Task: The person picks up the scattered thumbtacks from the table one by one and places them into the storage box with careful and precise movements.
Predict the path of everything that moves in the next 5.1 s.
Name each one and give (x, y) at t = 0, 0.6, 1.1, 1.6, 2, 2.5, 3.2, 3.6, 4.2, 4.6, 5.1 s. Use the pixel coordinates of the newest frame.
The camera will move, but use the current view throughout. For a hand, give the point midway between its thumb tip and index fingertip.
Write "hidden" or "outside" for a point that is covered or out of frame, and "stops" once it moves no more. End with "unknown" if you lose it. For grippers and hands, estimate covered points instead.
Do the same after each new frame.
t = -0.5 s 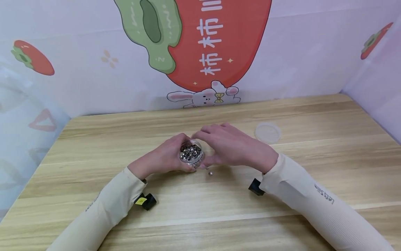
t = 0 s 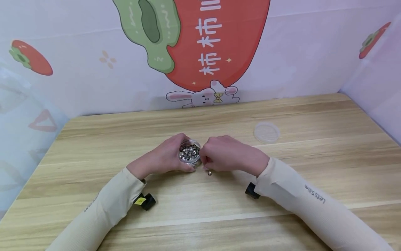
silver thumbtack: (206, 169) (199, 157) (193, 147) hidden hidden hidden hidden hidden hidden hidden hidden
right hand: (203, 168) (208, 155) (193, 149) (181, 147) (185, 149) (199, 158) (210, 177) (209, 180) (207, 161) (190, 154) unknown

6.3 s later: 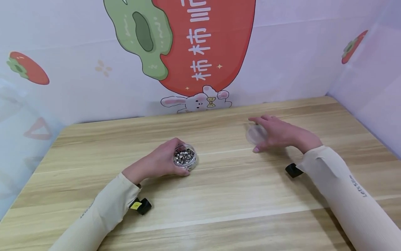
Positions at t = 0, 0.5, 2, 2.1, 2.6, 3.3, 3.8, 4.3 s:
clear round box of thumbtacks: (185, 158) (185, 157) (217, 155) (217, 154) (217, 154) (216, 155) (217, 155) hidden
translucent round plastic lid: (257, 135) (257, 135) (218, 151) (218, 151) (216, 151) (216, 151) (216, 152) hidden
left hand: (184, 161) (184, 160) (218, 158) stops
right hand: (248, 135) (249, 138) (211, 157) (210, 156) (209, 158) (211, 163) (212, 157) unknown

